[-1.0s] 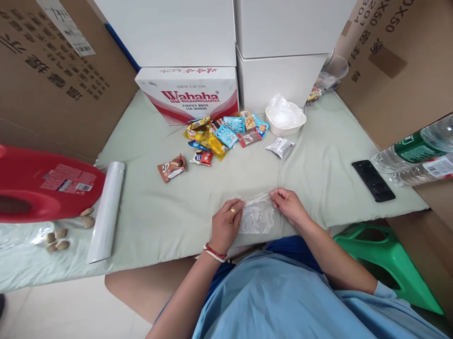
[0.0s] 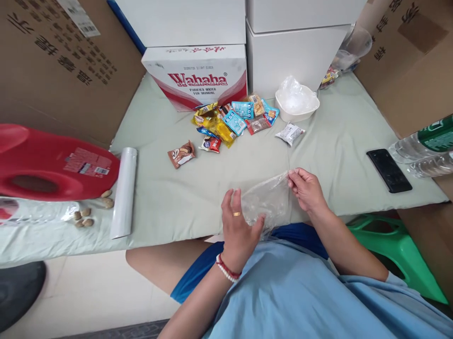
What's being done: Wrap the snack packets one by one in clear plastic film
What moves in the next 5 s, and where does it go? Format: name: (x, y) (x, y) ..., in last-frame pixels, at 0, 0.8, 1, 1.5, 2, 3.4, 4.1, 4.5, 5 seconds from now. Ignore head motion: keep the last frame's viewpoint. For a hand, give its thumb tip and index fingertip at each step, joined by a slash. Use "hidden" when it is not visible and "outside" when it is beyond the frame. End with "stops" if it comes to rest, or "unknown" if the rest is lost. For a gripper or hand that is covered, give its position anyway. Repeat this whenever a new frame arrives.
clear plastic film sheet: (265, 202) (277, 216) (286, 208) (263, 190) (265, 203) (260, 193) (243, 179) (245, 191) (245, 200)
left hand: (257, 213)/(236, 191) (247, 191)/(247, 185) (247, 190)/(247, 194) (234, 187)/(231, 191) (206, 182)/(200, 179) (239, 198)/(235, 182) (245, 207)/(247, 198) (219, 224)/(230, 222) (222, 196)/(226, 196)
right hand: (288, 169)/(289, 179) (293, 182)/(289, 191) (297, 163)/(295, 167) (280, 176)/(281, 179) (280, 176)/(285, 179) (274, 158)/(274, 161) (275, 187)/(269, 176) (292, 192)/(287, 195) (271, 199)/(264, 199)

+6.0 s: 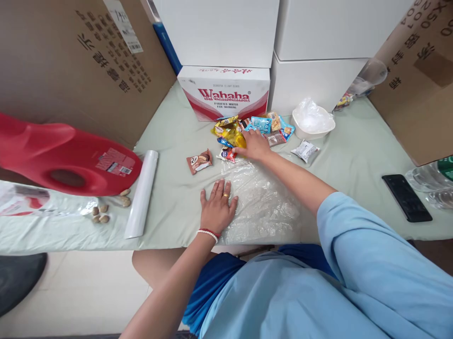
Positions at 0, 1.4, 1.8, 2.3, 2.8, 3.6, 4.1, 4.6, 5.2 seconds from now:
yellow snack packet: (237, 139) (251, 202) stops
light blue snack packet: hidden (258, 158) (256, 194) (256, 194) (256, 196) (256, 196) (251, 192) (254, 189) (254, 190)
left hand: (236, 197)/(232, 182) (235, 197)/(231, 182) (235, 197)/(231, 182) (235, 197)/(232, 183) (224, 203)/(223, 192) (254, 235)/(264, 221) (247, 237)/(257, 228) (233, 228)/(237, 216) (232, 228)/(237, 215)
right hand: (238, 148)/(242, 135) (264, 166)/(263, 153) (265, 206)/(264, 198) (265, 205)/(264, 199) (290, 208)/(289, 210) (258, 203)/(248, 188) (256, 202)/(244, 181) (256, 202)/(244, 176) (258, 198)/(248, 181)

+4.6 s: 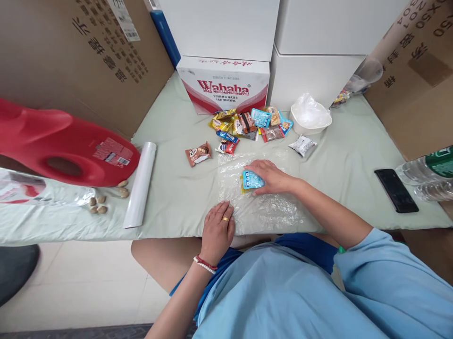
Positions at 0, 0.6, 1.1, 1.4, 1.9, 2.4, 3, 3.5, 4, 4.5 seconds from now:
clear plastic film sheet: (258, 198) (258, 198) (257, 198) (256, 199) (257, 198) (259, 197) (261, 191) (255, 180) (252, 180) (257, 180)
left hand: (231, 218)/(235, 207) (230, 218)/(235, 206) (235, 230)/(235, 216) (235, 231)/(238, 220) (242, 231)/(237, 217) (229, 212)/(240, 207) (240, 210)/(244, 192) (223, 188)/(225, 193) (212, 182)/(211, 189) (252, 182)/(257, 178)
right hand: (254, 194)/(243, 169) (256, 190)/(246, 173) (260, 201)/(251, 172) (261, 198)/(251, 177) (256, 196)/(248, 179) (275, 216)/(269, 199) (284, 194)/(276, 194) (279, 177)/(276, 179) (275, 172)/(275, 176) (279, 172)/(277, 174)

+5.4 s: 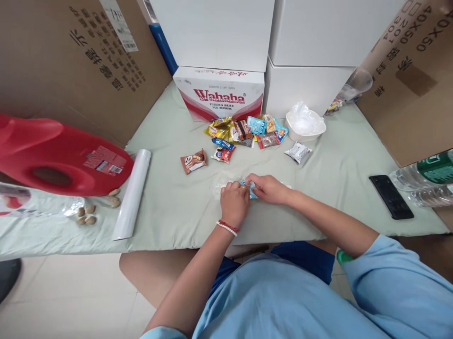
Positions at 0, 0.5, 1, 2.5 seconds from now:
clear plastic film sheet: (252, 190) (246, 191) (244, 192) (245, 184)
light blue snack packet: (251, 189) (247, 192) (248, 189) (244, 182)
left hand: (247, 189)/(249, 189) (231, 182)/(225, 167) (213, 178)/(216, 177) (250, 196)/(255, 194)
right hand: (254, 187)/(246, 185) (255, 194)/(243, 192) (254, 199)/(242, 198) (252, 180)/(250, 183)

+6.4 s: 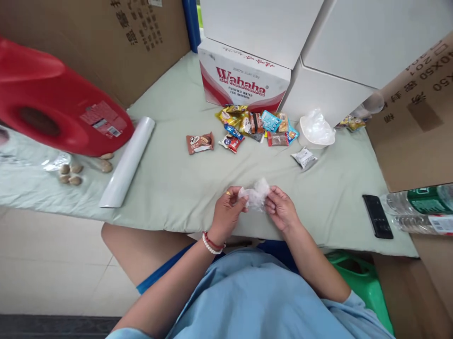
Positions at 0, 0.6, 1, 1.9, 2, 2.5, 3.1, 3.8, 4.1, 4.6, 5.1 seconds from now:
clear plastic film sheet: (251, 199) (229, 204) (237, 202) (254, 203) (255, 204) (256, 205) (256, 213) (254, 205) (266, 210) (256, 212) (249, 209)
crumpled clear plastic film: (263, 187) (321, 120) hidden hidden hidden hidden hidden hidden hidden hidden hidden
left hand: (251, 195)/(245, 193) (227, 209)/(219, 206) (233, 210)/(225, 206) (238, 198)/(235, 204) (238, 197)/(235, 204) (252, 209)/(240, 197) (254, 208)/(247, 214) (266, 209)/(258, 207) (268, 210)/(264, 215) (232, 194)/(233, 201) (219, 189)/(216, 185)
right hand: (266, 192)/(269, 193) (337, 119)/(332, 119) unknown

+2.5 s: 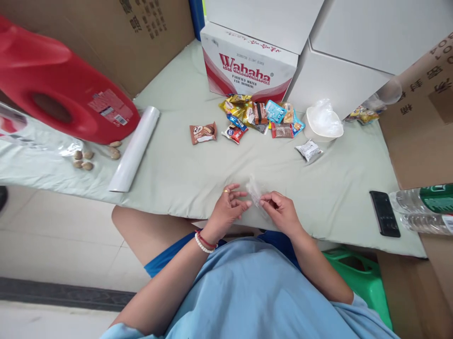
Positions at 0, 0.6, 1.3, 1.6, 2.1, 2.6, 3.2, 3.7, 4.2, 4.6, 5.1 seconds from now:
clear plastic film sheet: (255, 196) (254, 203) (253, 195) (265, 201) (254, 202) (248, 199) (248, 196) (253, 194) (248, 178) (255, 178) (258, 184)
left hand: (251, 199)/(240, 188) (253, 198)/(246, 204) (264, 199)/(258, 198) (266, 200)/(263, 205) (231, 183)/(233, 190) (219, 178)/(216, 175) (258, 199)/(257, 207) (249, 154)/(241, 165) (220, 121)/(221, 128) (236, 184)/(238, 169) (232, 186)/(235, 169)
right hand: (259, 202)/(257, 203) (262, 198)/(262, 201) (263, 208)/(256, 210) (273, 196)/(275, 186) (283, 187)/(284, 188) (284, 191)/(288, 193) (285, 186)/(289, 190) (279, 193)/(279, 184) (278, 167)/(280, 161) (292, 155)/(294, 142) (299, 204)/(291, 207)

